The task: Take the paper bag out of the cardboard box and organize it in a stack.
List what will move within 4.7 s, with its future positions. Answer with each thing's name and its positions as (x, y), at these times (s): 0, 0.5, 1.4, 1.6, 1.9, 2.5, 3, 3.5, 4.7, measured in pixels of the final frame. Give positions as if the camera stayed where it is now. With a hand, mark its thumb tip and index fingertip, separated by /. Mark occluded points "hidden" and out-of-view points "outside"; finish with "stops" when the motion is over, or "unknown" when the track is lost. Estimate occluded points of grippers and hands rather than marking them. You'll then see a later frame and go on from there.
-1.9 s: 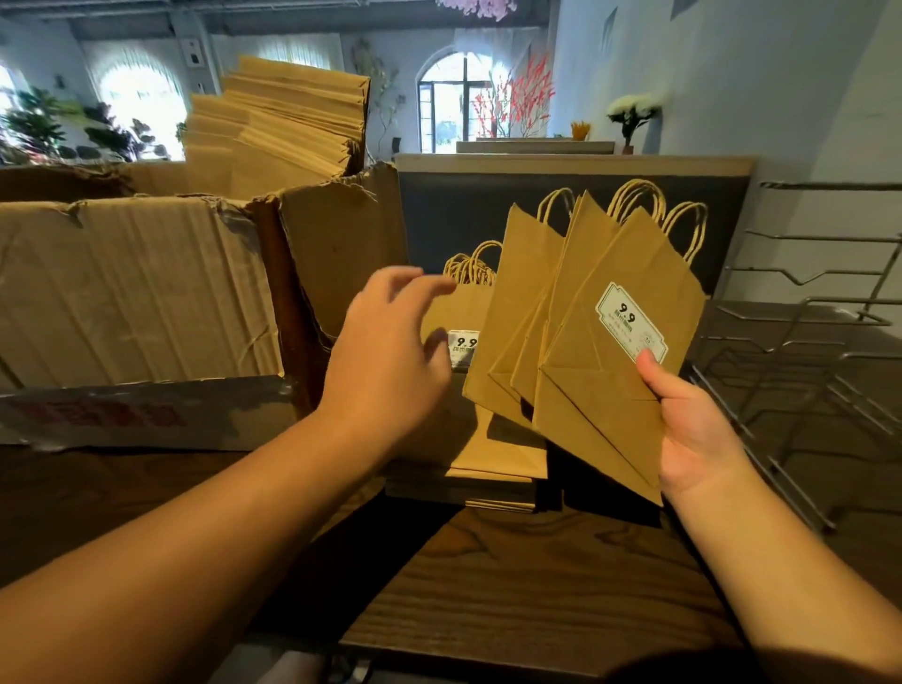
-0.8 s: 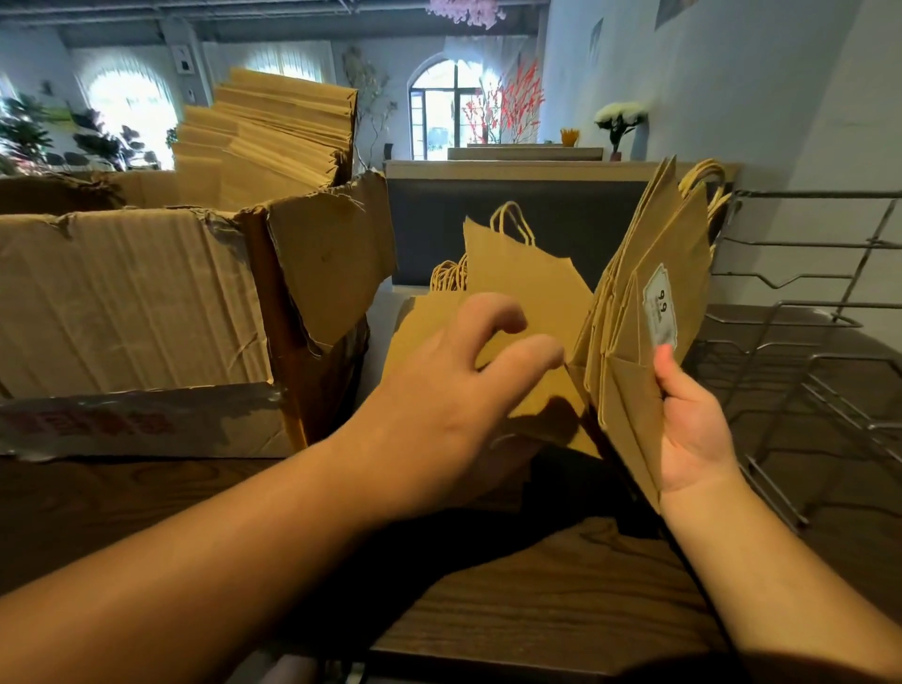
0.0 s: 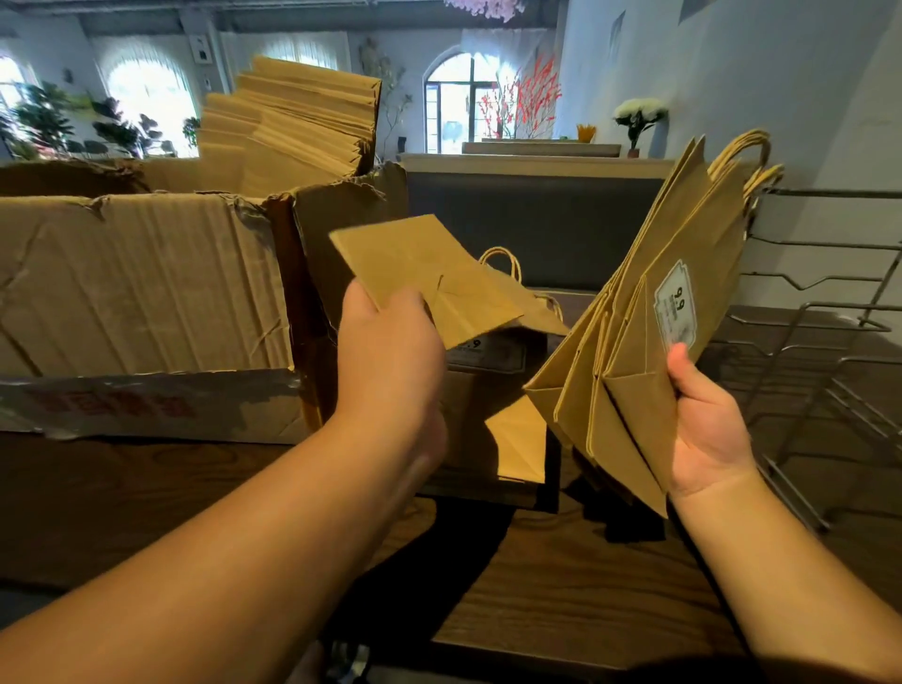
bunch of brown paper bags: (655, 324) (643, 328) (625, 341) (618, 342) (601, 346) (590, 361) (604, 356) (643, 326) (638, 331)
brown paper bag with label: (444, 279) (472, 348) (449, 382) (458, 381) (450, 381) (407, 347) (407, 347) (407, 347) hidden
brown paper bag with label: hidden hidden hidden hidden hidden hidden (501, 335) (516, 364) (451, 315)
left hand: (410, 289)/(402, 248) (443, 361)/(450, 373) (479, 478)/(476, 392) (483, 466)/(479, 395) (482, 475)/(455, 419) (478, 449)/(475, 389) (483, 432)/(504, 385) (531, 478)/(547, 366) (464, 331)/(458, 299)
right hand: (690, 351)/(622, 314) (670, 341)/(628, 324) (654, 347)/(611, 330) (646, 350)/(609, 339) (627, 354)/(591, 341) (607, 359)/(590, 343) (620, 354)/(593, 339) (643, 343)/(604, 329) (656, 343)/(618, 325)

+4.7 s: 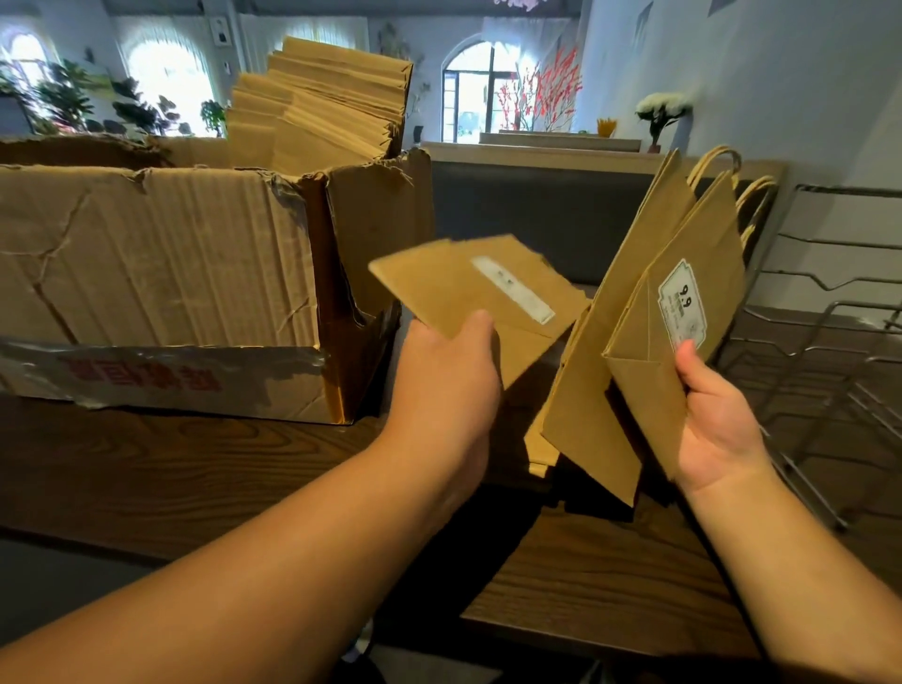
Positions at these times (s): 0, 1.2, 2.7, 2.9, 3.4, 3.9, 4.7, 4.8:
bunch of brown paper bags: (662, 324) (652, 321) (610, 351) (599, 355) (553, 368) (533, 375) (551, 355) (560, 346)
brown paper bag with label: (479, 299) (487, 329) hidden hidden hidden hidden hidden hidden
brown paper bag with label: (599, 381) (589, 336) (494, 375) (484, 382) (488, 420) hidden hidden hidden
left hand: (491, 316)/(486, 284) (533, 438)/(565, 387) (486, 390)/(492, 494) (462, 386)/(466, 488) (468, 387)/(454, 342) (496, 370)/(481, 363) (533, 362)/(520, 300) (531, 365)/(524, 293)
right hand: (679, 337)/(641, 318) (671, 335)/(625, 317) (638, 357)/(620, 348) (620, 367)/(611, 338) (597, 383)/(577, 347) (578, 379)/(561, 347) (591, 356)/(585, 326) (598, 352)/(595, 318)

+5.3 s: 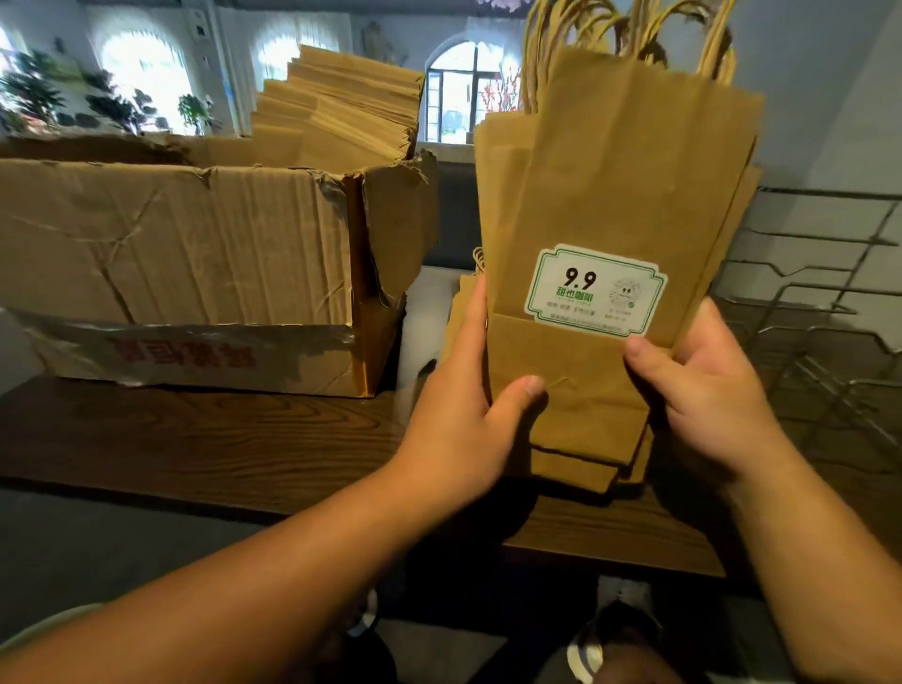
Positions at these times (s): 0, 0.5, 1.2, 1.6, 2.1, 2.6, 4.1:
bunch of brown paper bags: (606, 268) (578, 346) (544, 299) (524, 320) (513, 331) (504, 331) (490, 325)
left hand: (529, 377)/(487, 269) (535, 446)/(488, 353) (521, 304)/(506, 296) (500, 322)/(480, 333) (467, 340)/(480, 324) (427, 331)/(470, 347) (414, 323)/(448, 322)
right hand: (616, 337)/(637, 288) (574, 427)/(607, 396) (565, 290)/(565, 295) (537, 315)/(554, 323) (558, 337)/(528, 330) (566, 352)/(569, 331) (492, 405)/(561, 320)

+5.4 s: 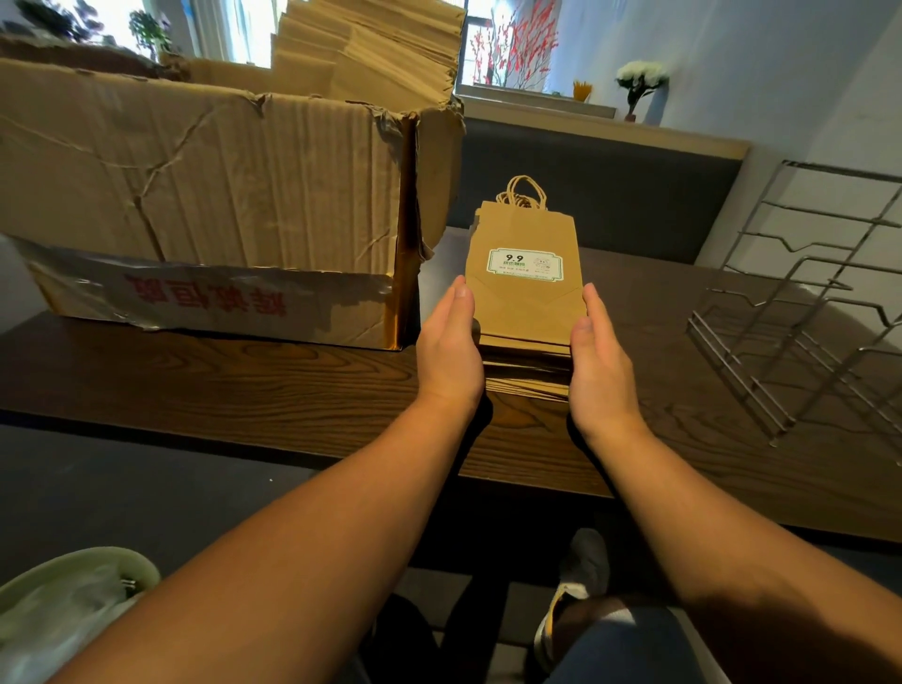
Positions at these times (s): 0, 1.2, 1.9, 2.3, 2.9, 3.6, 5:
bunch of brown paper bags: hidden (392, 82) (340, 94) (339, 57) outside (582, 225) (550, 333)
left hand: (469, 278)/(482, 282) outside (292, 33)/(291, 32) outside (402, 56)/(417, 107) (568, 174)/(537, 165) (480, 273)/(513, 292)
right hand: (583, 314)/(587, 284) (401, 60)/(401, 34) (360, 99)/(368, 78) (353, 23)/outside (559, 45)/(560, 29) (646, 232)/(638, 211) (614, 335)/(600, 317)

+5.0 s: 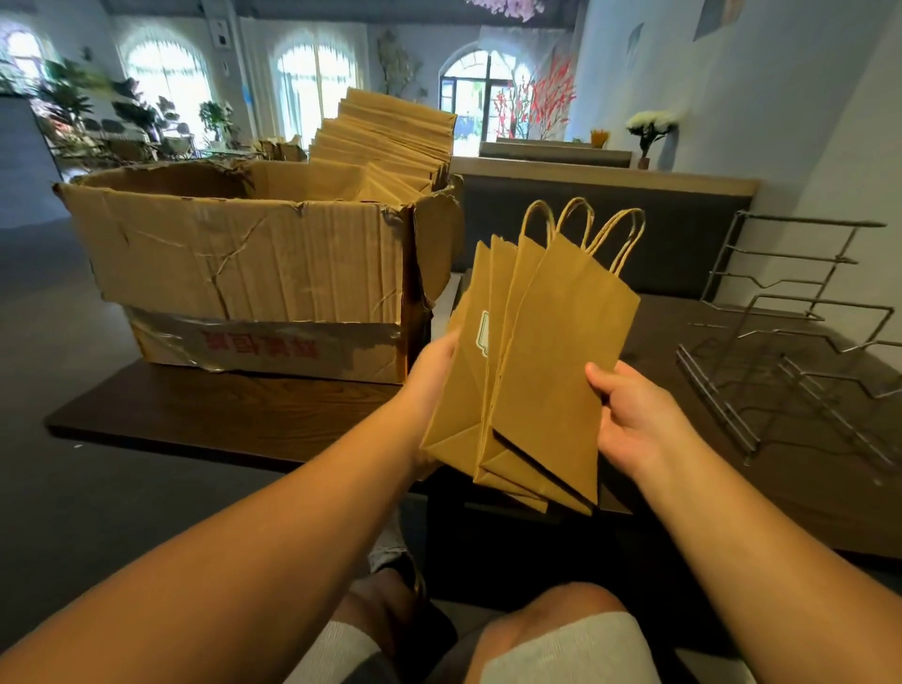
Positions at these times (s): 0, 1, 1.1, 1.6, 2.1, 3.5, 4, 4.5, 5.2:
bunch of brown paper bags: (528, 367) (512, 363) (507, 362) (520, 334) (518, 363) (537, 357) (532, 361) (520, 372) (575, 299)
brown paper bag with label: (564, 367) (589, 350) (580, 349) (612, 315) hidden hidden hidden hidden hidden
left hand: (463, 320)/(488, 335) (524, 339)/(520, 334) (507, 336)/(512, 333) (519, 297)/(520, 282) (496, 342)/(509, 332) (472, 322)/(482, 312) (424, 407)/(416, 360) (429, 382)/(438, 360) (516, 355)/(492, 310)
right hand: (582, 367)/(569, 352) (615, 366)/(601, 351) (613, 358)/(603, 345) (665, 290)/(623, 293) (540, 354)/(554, 331) (553, 347)/(556, 328) (552, 352)/(556, 332) (558, 351)/(556, 336) (584, 332)/(606, 297)

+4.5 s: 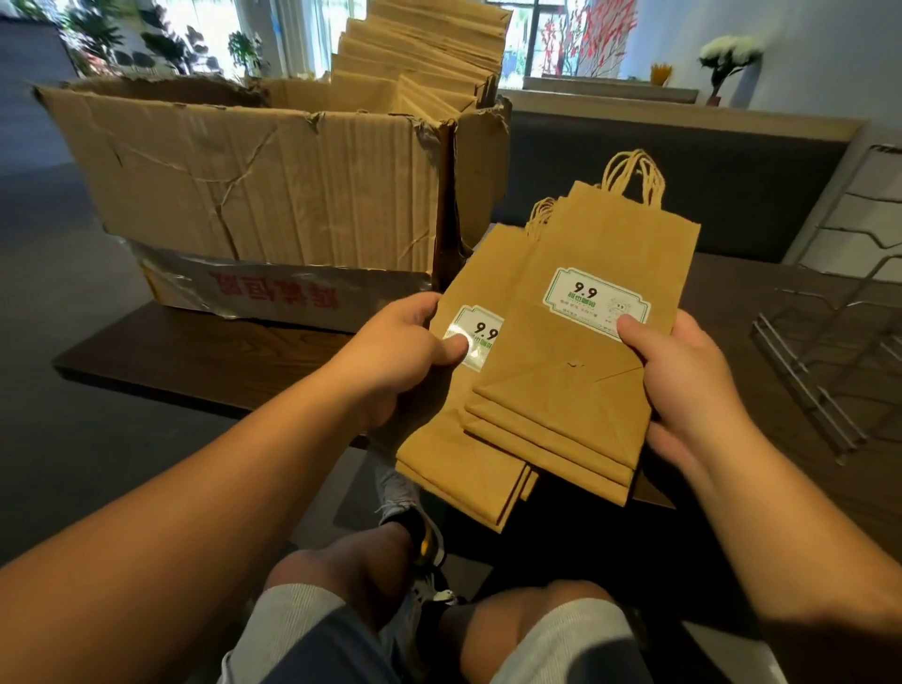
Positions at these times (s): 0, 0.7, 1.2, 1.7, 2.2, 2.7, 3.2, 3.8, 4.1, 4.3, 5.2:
bunch of brown paper bags: (571, 338) (660, 250) (629, 300) (622, 289) (607, 268) (576, 295) (543, 273) (540, 260) (524, 263) (522, 264) (526, 258)
left hand: (463, 345)/(475, 319) (573, 318)/(547, 261) (565, 354)/(564, 308) (501, 378)/(516, 314) (508, 317)/(513, 266) (525, 286)/(507, 266) (498, 278)/(511, 268) (516, 345)/(456, 264) (500, 327)/(454, 274) (498, 327)/(452, 282) (486, 311)/(466, 287)
right hand: (622, 315)/(621, 297) (664, 293)/(703, 248) (618, 366)/(659, 319) (653, 297)/(645, 275) (631, 263)/(627, 258) (612, 290)/(590, 279) (580, 266)/(573, 262) (583, 263)/(607, 240) (571, 269)/(582, 241) (568, 271)/(584, 242) (577, 274)/(585, 249)

